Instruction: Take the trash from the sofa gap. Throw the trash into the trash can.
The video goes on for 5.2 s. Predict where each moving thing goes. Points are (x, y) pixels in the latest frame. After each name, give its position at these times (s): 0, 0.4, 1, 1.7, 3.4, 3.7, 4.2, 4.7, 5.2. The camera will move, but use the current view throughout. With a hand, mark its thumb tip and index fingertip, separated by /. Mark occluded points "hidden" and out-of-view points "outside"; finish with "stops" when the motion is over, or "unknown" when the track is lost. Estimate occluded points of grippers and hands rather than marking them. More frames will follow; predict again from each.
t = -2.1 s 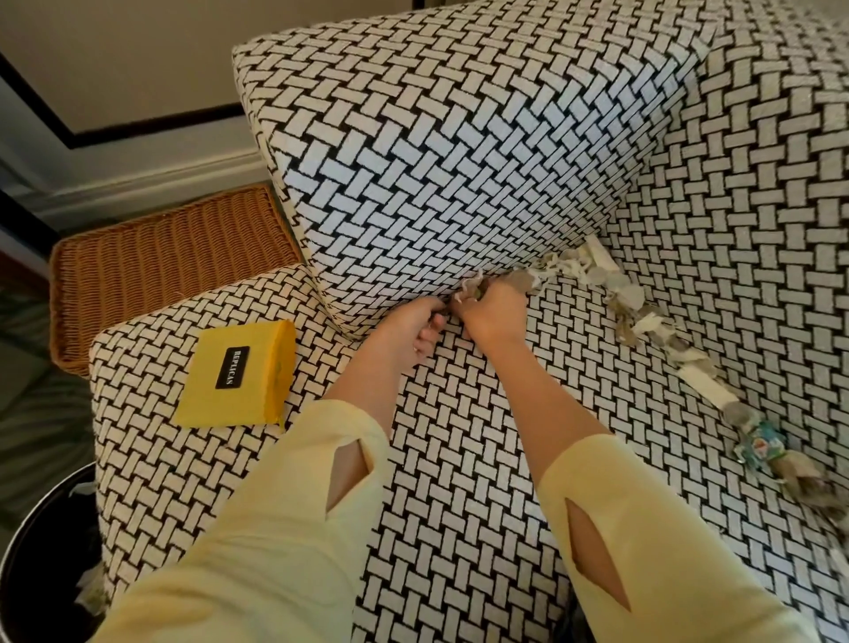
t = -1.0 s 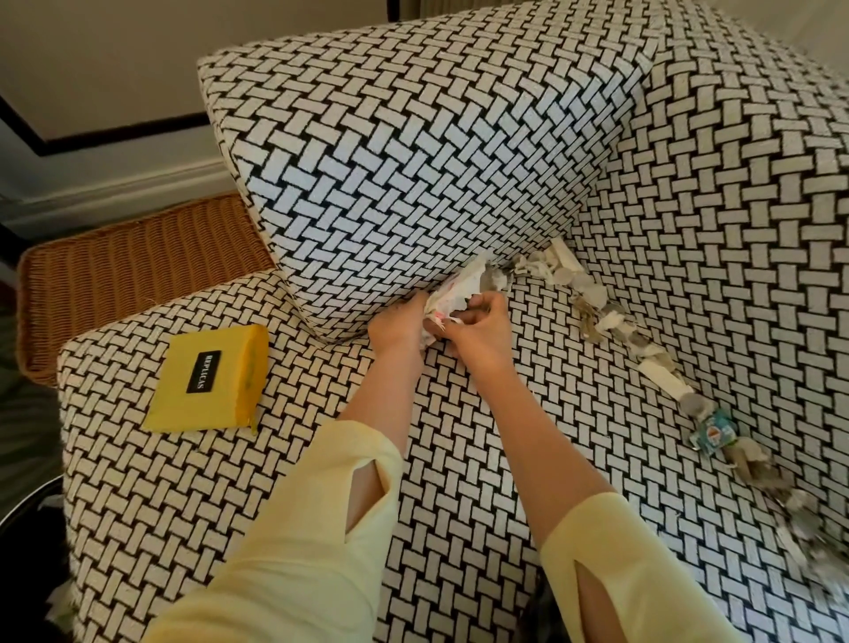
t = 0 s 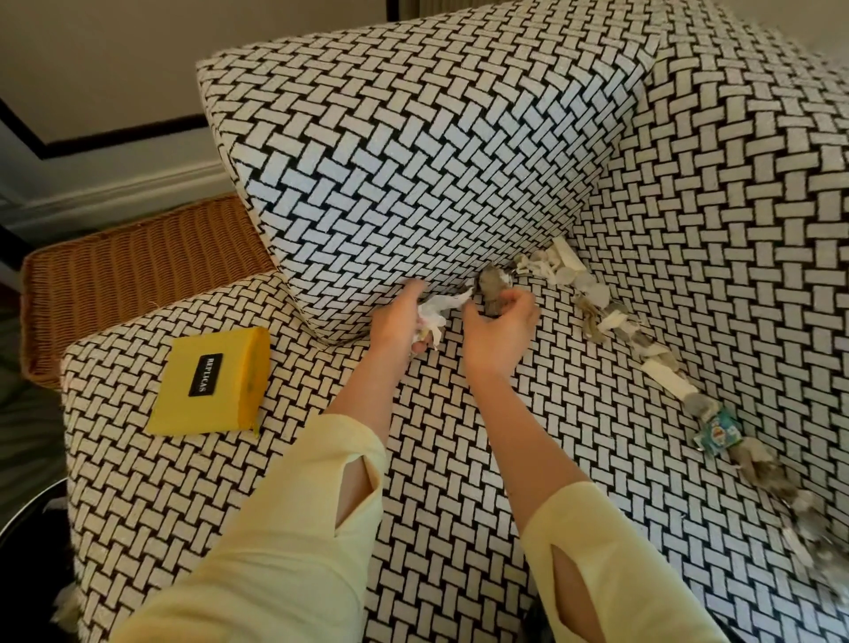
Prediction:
bunch of white and pink crumpled paper scraps: (444, 308) (436, 329) (445, 314) (442, 317) outside outside (16, 604) stops
left hand: (429, 289)/(433, 313) (435, 320)/(436, 311) (435, 289)/(426, 308) (434, 298)/(426, 312) outside/(20, 530) outside/(15, 552) outside/(4, 566) (19, 465)/(22, 448) (251, 346)/(277, 340)
right hand: (470, 301)/(499, 293) (445, 299)/(501, 265) (480, 276)/(490, 270) (486, 291)/(479, 292) outside outside/(16, 550) (31, 555)/(55, 542) (39, 469)/(46, 467) (280, 365)/(259, 372)

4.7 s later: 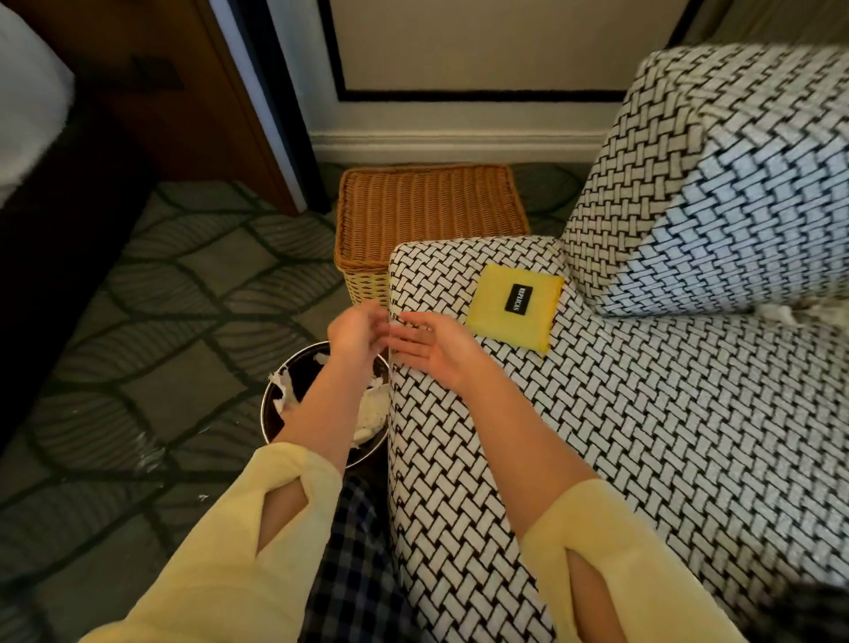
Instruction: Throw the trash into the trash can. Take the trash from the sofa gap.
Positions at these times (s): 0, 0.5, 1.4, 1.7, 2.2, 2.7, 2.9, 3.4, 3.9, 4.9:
wad of white and gray paper scraps: (816, 314) (816, 314) (778, 319) (772, 324) (762, 335) (767, 343) (778, 339) (783, 352) (782, 364) (762, 358)
left hand: (381, 313)/(383, 302) (587, 287)/(614, 289) (773, 313)/(755, 320) (787, 330)/(812, 330) (806, 326)/(814, 323) (838, 327)/(837, 319) outside/(841, 289) (837, 309)/(810, 321) outside/(847, 326) (841, 306)/outside
right hand: (406, 320)/(394, 321) (588, 311)/(572, 310) (778, 316)/(803, 299) (789, 323)/(796, 308) (764, 360)/(790, 330) outside outside outside/(846, 343) outside (844, 291)/(827, 302)

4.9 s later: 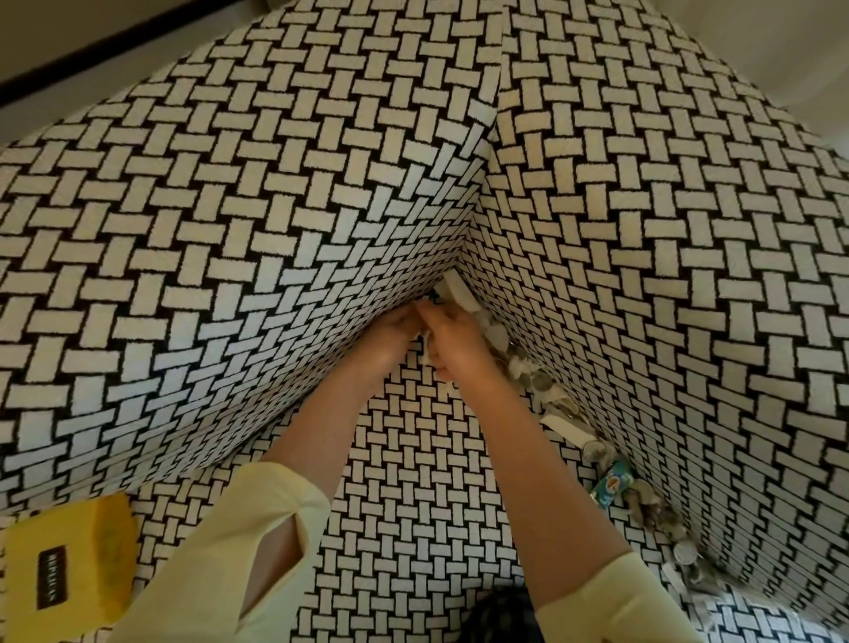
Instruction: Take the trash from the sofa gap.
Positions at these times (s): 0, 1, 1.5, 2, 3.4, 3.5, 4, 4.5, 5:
wad of white and gray paper scraps: (430, 338) (450, 320) (442, 294) (437, 303) (408, 346) (402, 354) (391, 352) (426, 337) (438, 338)
left hand: (425, 310)/(443, 306) (495, 319)/(448, 293) (467, 352)/(435, 289) (436, 307)/(436, 298) (395, 315)/(404, 318) (389, 317)/(401, 321) (388, 331)/(407, 344) (442, 326)/(441, 321) (441, 312)/(450, 317)
right hand: (416, 297)/(413, 310) (473, 318)/(454, 329) (461, 295)/(460, 267) (441, 299)/(446, 288) (390, 376)/(414, 338) (379, 385)/(411, 340) (385, 357)/(395, 345) (414, 360)/(415, 347) (451, 333)/(439, 305)

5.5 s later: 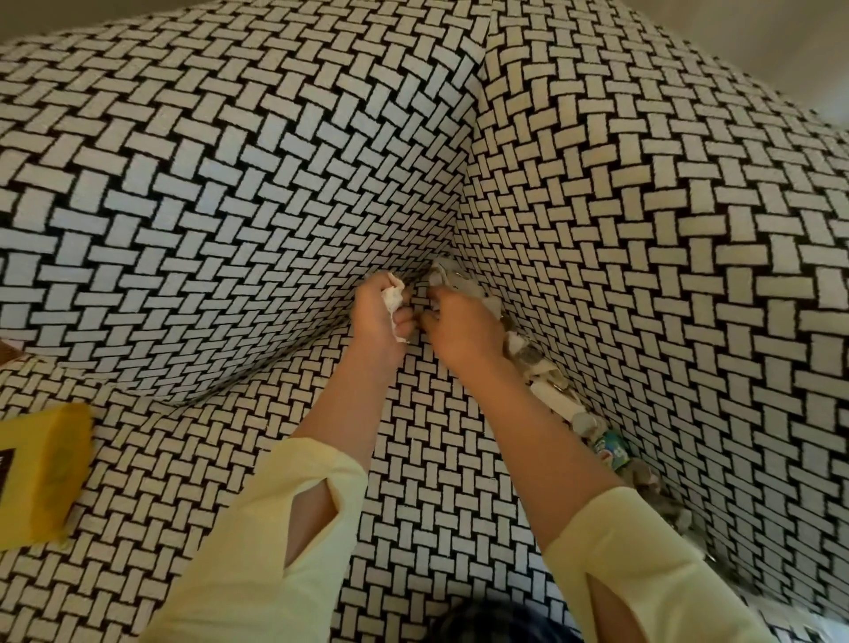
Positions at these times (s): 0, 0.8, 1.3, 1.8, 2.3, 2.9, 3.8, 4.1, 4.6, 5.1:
wad of white and gray paper scraps: (395, 305) (412, 294) (399, 288) (396, 287) (398, 292) (445, 289) (389, 305) (390, 303) (387, 320) (347, 361)
left hand: (396, 284)/(398, 287) (417, 276)/(420, 284) (425, 287)/(417, 289) (423, 281)/(411, 286) (423, 283)/(411, 294) (442, 310)/(435, 307) (395, 284)/(394, 299) (398, 286)/(396, 295) (386, 295)/(403, 314) (358, 343)/(360, 345)
right hand: (428, 303)/(430, 289) (442, 320)/(443, 321) (418, 326)/(420, 340) (466, 284)/(458, 273) (455, 282)/(467, 270) (487, 325)/(472, 296) (438, 275)/(456, 275) (446, 281)/(446, 269) (390, 293)/(380, 326) (370, 353)/(382, 323)

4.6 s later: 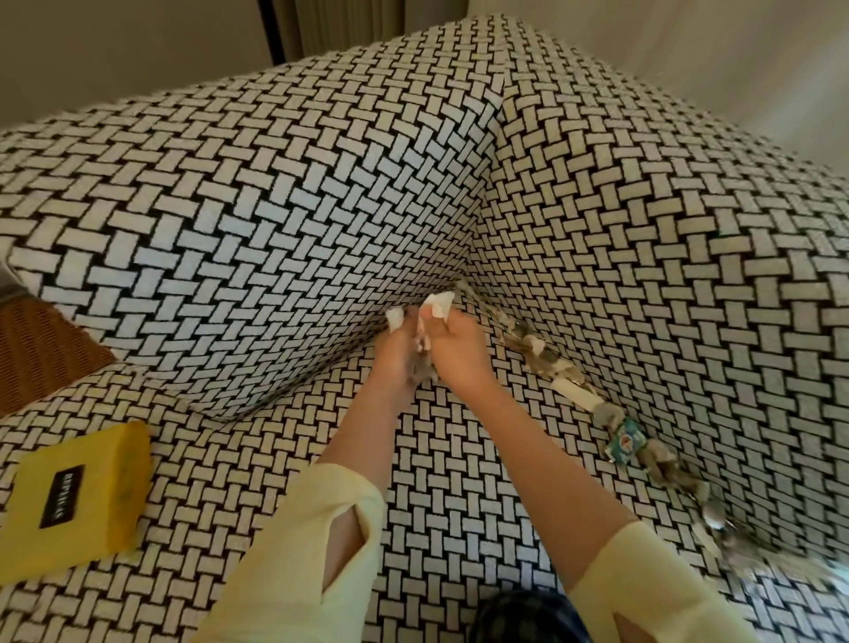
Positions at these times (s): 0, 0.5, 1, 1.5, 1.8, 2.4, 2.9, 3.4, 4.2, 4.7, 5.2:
wad of white and gray paper scraps: (422, 329) (384, 373) (371, 395) (415, 392) (428, 403) (409, 418) (444, 419) (438, 414) (434, 414) (431, 397) (429, 405)
left hand: (418, 307)/(434, 324) (396, 351)/(395, 354) (378, 373)/(381, 367) (414, 341)/(424, 361) (435, 347)/(440, 365) (422, 368)/(421, 389) (454, 371)/(454, 387) (451, 370)/(446, 383) (448, 371)/(440, 384) (444, 361)/(435, 372) (443, 361)/(432, 376)
right hand: (424, 304)/(420, 333) (411, 358)/(417, 332) (438, 386)/(438, 379) (449, 348)/(442, 344) (441, 377)/(429, 368) (453, 428)/(444, 424) (461, 377)/(447, 376) (531, 331)/(526, 332) (516, 300)/(492, 289) (529, 336)/(523, 322) (519, 315)/(509, 335)

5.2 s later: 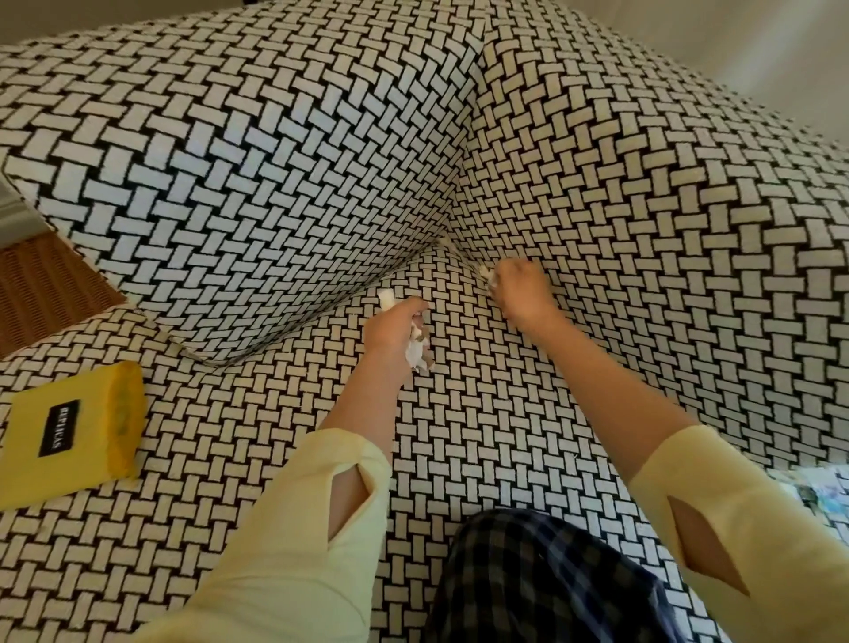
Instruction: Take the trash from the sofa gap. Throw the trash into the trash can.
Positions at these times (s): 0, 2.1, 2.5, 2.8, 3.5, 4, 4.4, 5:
yellow pouch with black label: (69, 434) (69, 434) (69, 434) (69, 432) (161, 442) (181, 460) (170, 445) (177, 360)
wad of white and gray paper scraps: (415, 345) outside outside stops
small metal coins: hidden outside outside (89, 436) (168, 423) hidden hidden hidden
left hand: (427, 309)/(417, 320) outside outside (37, 439)/(1, 416) (171, 440)/(115, 417) (157, 468)/(172, 452) (153, 448)/(157, 448) (191, 348)/(138, 336)
right hand: (499, 263)/(490, 283) outside outside (60, 408)/(7, 426) (104, 403)/(132, 403) (161, 399)/(180, 418) (210, 363)/(218, 361) (283, 362)/(257, 366)

